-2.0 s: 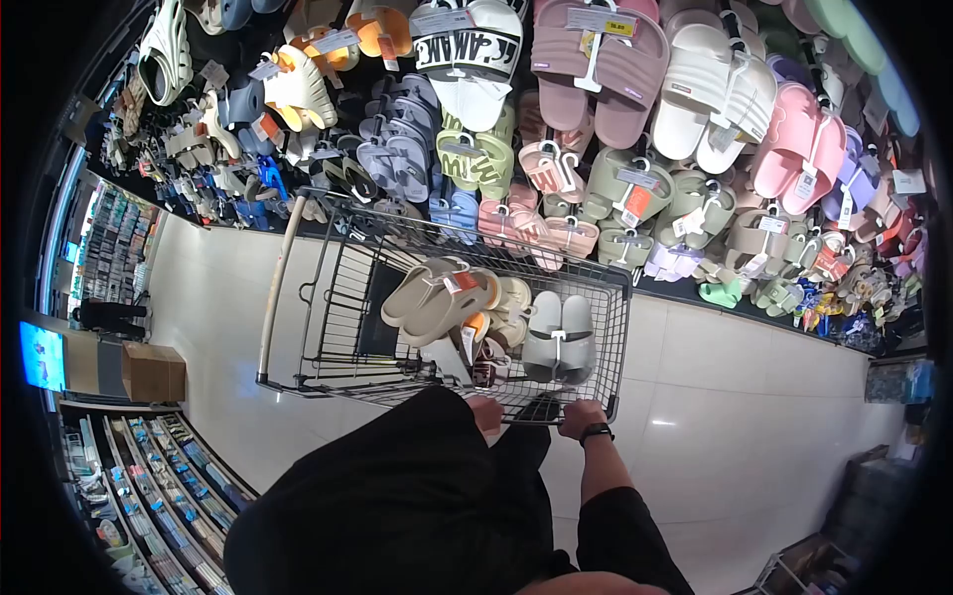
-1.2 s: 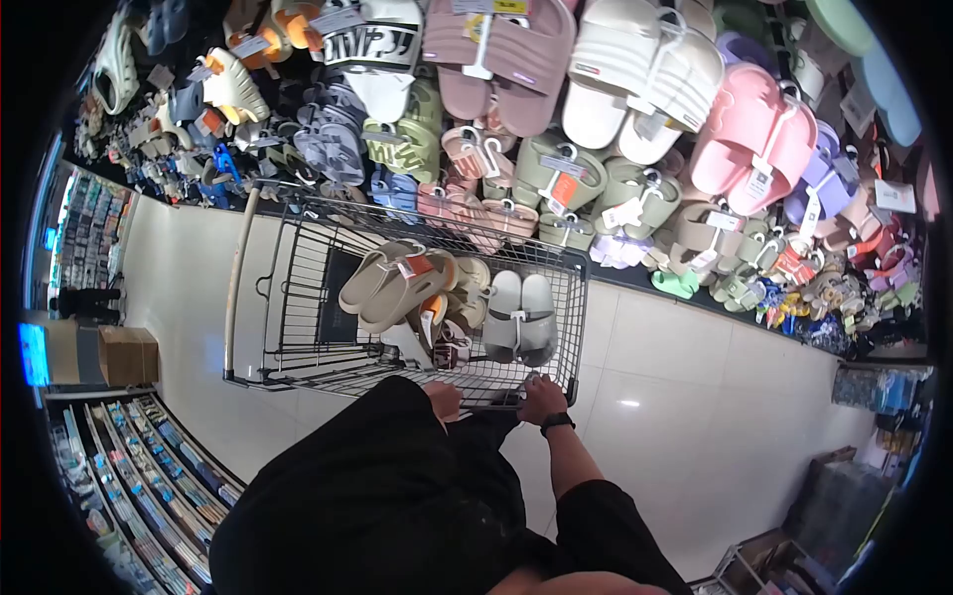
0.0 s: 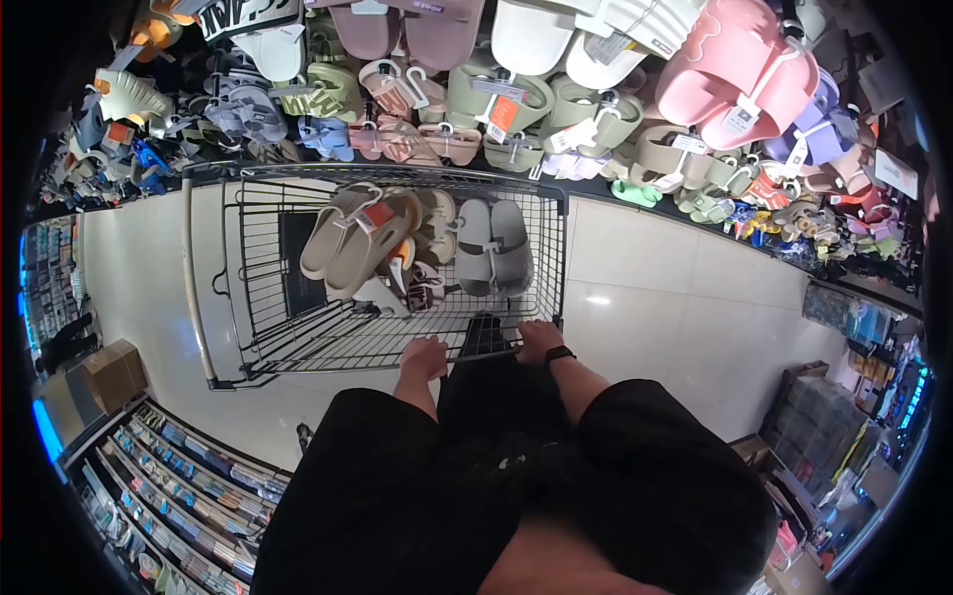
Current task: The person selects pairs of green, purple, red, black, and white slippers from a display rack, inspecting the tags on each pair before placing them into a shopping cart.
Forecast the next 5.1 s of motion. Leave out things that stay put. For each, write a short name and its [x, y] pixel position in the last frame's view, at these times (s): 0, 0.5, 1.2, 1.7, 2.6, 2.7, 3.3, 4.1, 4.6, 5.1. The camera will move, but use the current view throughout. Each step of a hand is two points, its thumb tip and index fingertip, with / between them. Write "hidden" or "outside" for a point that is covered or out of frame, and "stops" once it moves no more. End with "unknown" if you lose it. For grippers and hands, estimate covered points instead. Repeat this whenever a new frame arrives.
wire shopping cart: [380, 268] [413, 274] [472, 291] [476, 280] [515, 287] [522, 289] [578, 296] [621, 286] [647, 277] [663, 277]
left hand: [437, 364]/[437, 357] [471, 372]/[471, 365] [524, 382]/[521, 374] [535, 385]/[533, 375] [570, 386]/[564, 381] [576, 384]/[569, 378] [612, 383]/[605, 377] [650, 370]/[642, 368] [681, 361]/[673, 357] [703, 356]/[697, 351]
right hand: [518, 350]/[524, 335] [551, 359]/[552, 340] [592, 369]/[593, 353] [601, 374]/[603, 353] [629, 372]/[630, 353] [633, 370]/[636, 354] [663, 368]/[667, 355] [694, 357]/[698, 344] [718, 345]/[720, 334] [735, 341]/[734, 330]

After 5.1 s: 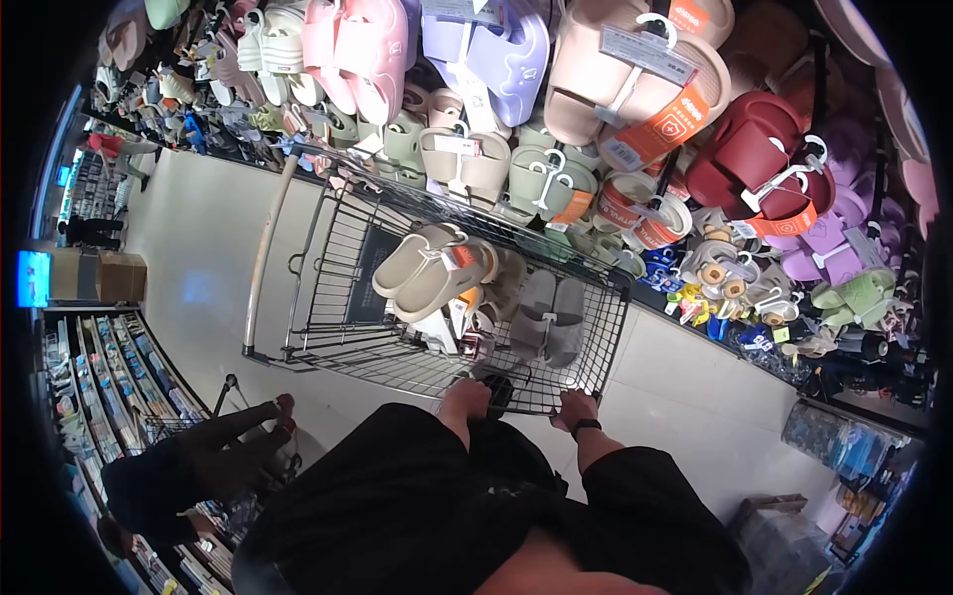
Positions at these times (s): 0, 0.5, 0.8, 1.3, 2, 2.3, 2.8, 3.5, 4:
wire shopping cart: [444, 297] [469, 294] [482, 303] [519, 324] [552, 348] [564, 358] [561, 367] [583, 364] [578, 353]
left hand: [481, 408]/[479, 401] [508, 415]/[506, 411] [524, 421]/[520, 416] [555, 430]/[550, 423] [590, 447]/[583, 438] [598, 458]/[592, 448] [585, 462]/[583, 449] [589, 462]/[588, 451] [606, 448]/[597, 440]
right hand: [558, 415]/[565, 403] [580, 422]/[588, 408] [592, 421]/[602, 409] [618, 431]/[627, 418] [647, 447]/[651, 436] [652, 457]/[657, 446] [653, 469]/[658, 456] [654, 469]/[659, 456] [671, 447]/[671, 441]

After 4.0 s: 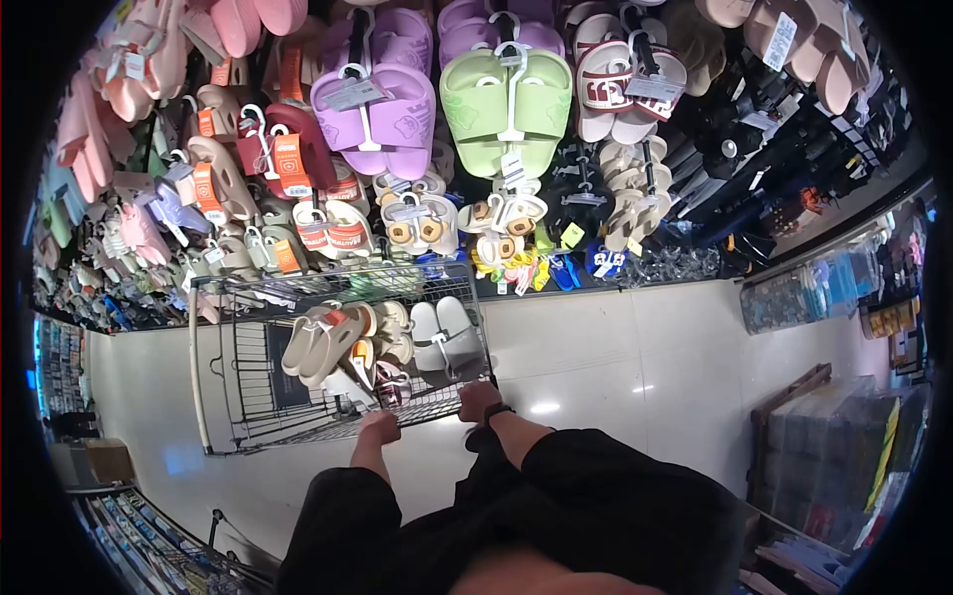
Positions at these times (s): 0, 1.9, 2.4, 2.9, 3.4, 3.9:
wire shopping cart: [343, 357] [393, 343] [361, 348] stops
pair of light green slippers: [506, 109] [506, 109] [506, 109] [494, 109] [523, 116] [498, 134]
left hand: [395, 429]/[391, 426] [544, 363]/[523, 367] [515, 225]/[498, 219] [538, 164]/[517, 139] [553, 153]/[533, 126] [537, 144]/[513, 128]
right hand: [468, 407]/[469, 401] [670, 351]/[669, 351] [648, 220]/[646, 222] [537, 84]/[530, 58] [566, 135]/[562, 106] [652, 350]/[649, 338]

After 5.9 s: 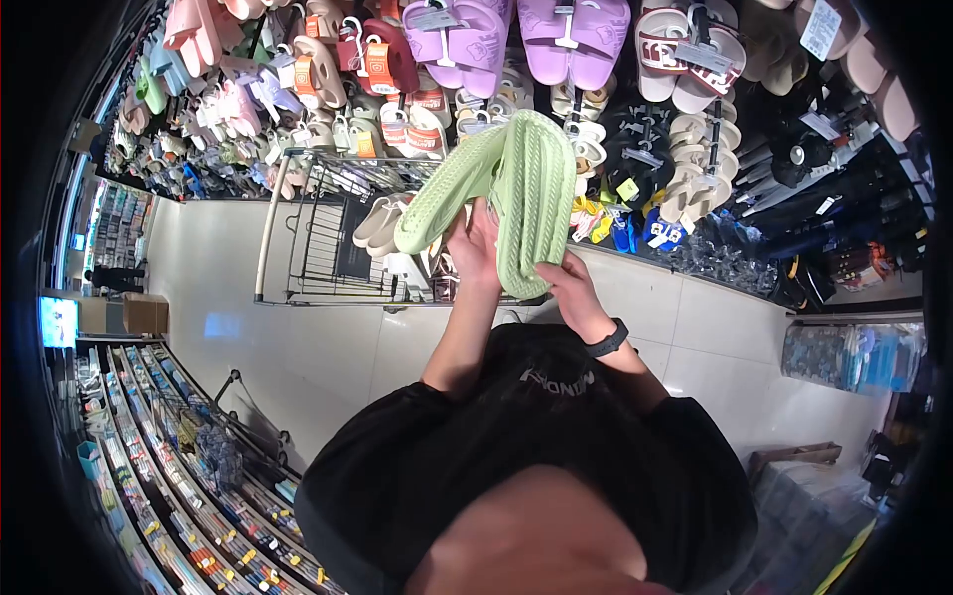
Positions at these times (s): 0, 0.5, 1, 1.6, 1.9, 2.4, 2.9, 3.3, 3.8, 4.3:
pair of light green slippers: [499, 201] [513, 199] [545, 218] [466, 234] [488, 215] [546, 219] [537, 222] [500, 236] [537, 238] [546, 239]
left hand: [449, 206]/[484, 174] [471, 221]/[509, 186] [506, 235]/[510, 188] [449, 250]/[452, 231] [444, 256]/[443, 230] [471, 270]/[475, 247] [453, 272]/[455, 258] [424, 288]/[429, 270] [434, 289]/[435, 260] [405, 265]/[404, 243]
right hand: [542, 267]/[530, 245] [553, 290]/[549, 256] [576, 294]/[567, 259] [488, 245]/[459, 238] [482, 243]/[469, 234] [535, 263]/[521, 248] [531, 259]/[514, 244] [489, 251]/[474, 239] [511, 254]/[491, 242] [500, 254]/[482, 239]

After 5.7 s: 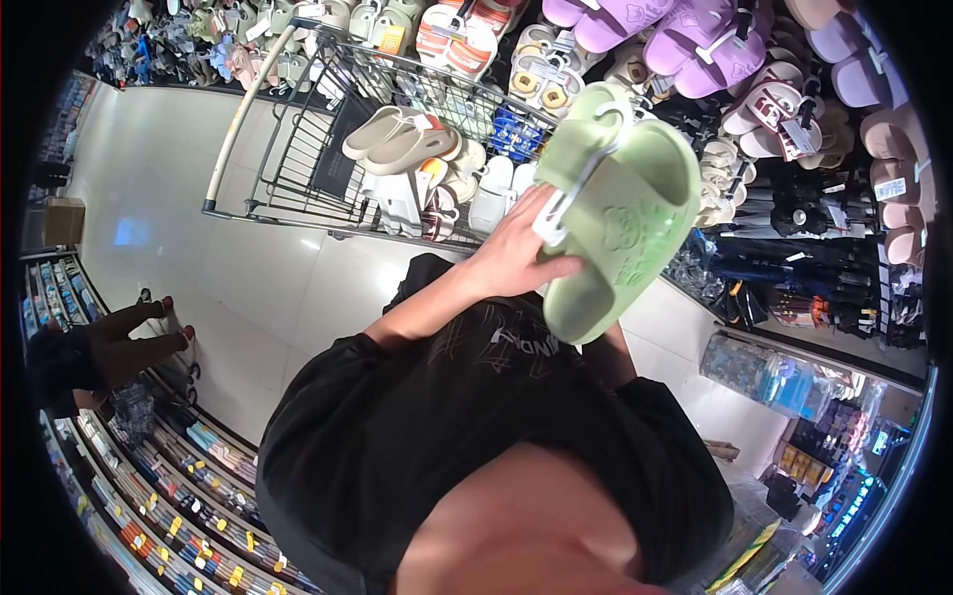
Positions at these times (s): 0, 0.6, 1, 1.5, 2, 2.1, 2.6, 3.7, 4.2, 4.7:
wire shopping cart: [384, 149] [384, 149] [384, 149] [384, 149] [384, 149] [384, 149] [422, 184] [407, 164] [388, 161] [357, 159]
pair of light green slippers: [614, 201] [547, 161] [535, 182] [540, 189] [549, 202] [522, 197] [512, 192] [455, 156] stops
left hand: [576, 261]/[581, 198] [539, 191]/[528, 141] [541, 209]/[540, 168] [510, 224]/[523, 195] [525, 217]/[535, 204] [511, 199]/[513, 186] [514, 195]/[506, 186] [454, 230]/[442, 231] [419, 214]/[408, 215] [393, 204]/[383, 208]
right hand: [597, 219]/[573, 195] [633, 160]/[625, 135] [582, 150]/[594, 150] [592, 178]/[606, 176] [610, 197]/[613, 196] [595, 204]/[606, 200] [563, 242]/[566, 247] [550, 239]/[554, 242] [519, 221]/[523, 226] [498, 209]/[504, 218]

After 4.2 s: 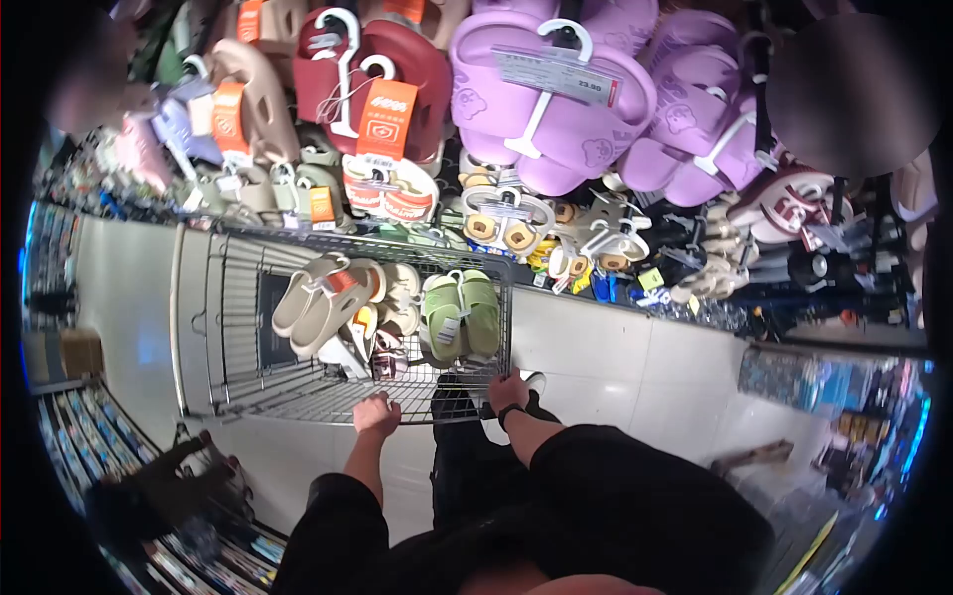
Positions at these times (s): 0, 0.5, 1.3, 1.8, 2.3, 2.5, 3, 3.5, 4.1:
wire shopping cart: [354, 324] [321, 330] [306, 315] [294, 309] stops
pair of purple slippers: [548, 101] [548, 101] [548, 101] [548, 101] [540, 106] [532, 109] [507, 124] [446, 376] [252, 358]
left hand: [394, 403]/[385, 404] [367, 398]/[359, 400] [343, 391]/[336, 390] [504, 277]/[506, 234] [538, 192]/[528, 148] [540, 193]/[524, 151] [499, 197]/[499, 158] [419, 397]/[430, 380] [241, 349]/[254, 328]
right hand: [501, 376]/[508, 377] [474, 372]/[485, 377] [447, 366]/[460, 364] [659, 74]/[657, 65] [580, 47]/[580, 43] [588, 47]/[586, 45] [597, 92]/[589, 85] [539, 365]/[523, 355] [289, 425]/[292, 406]

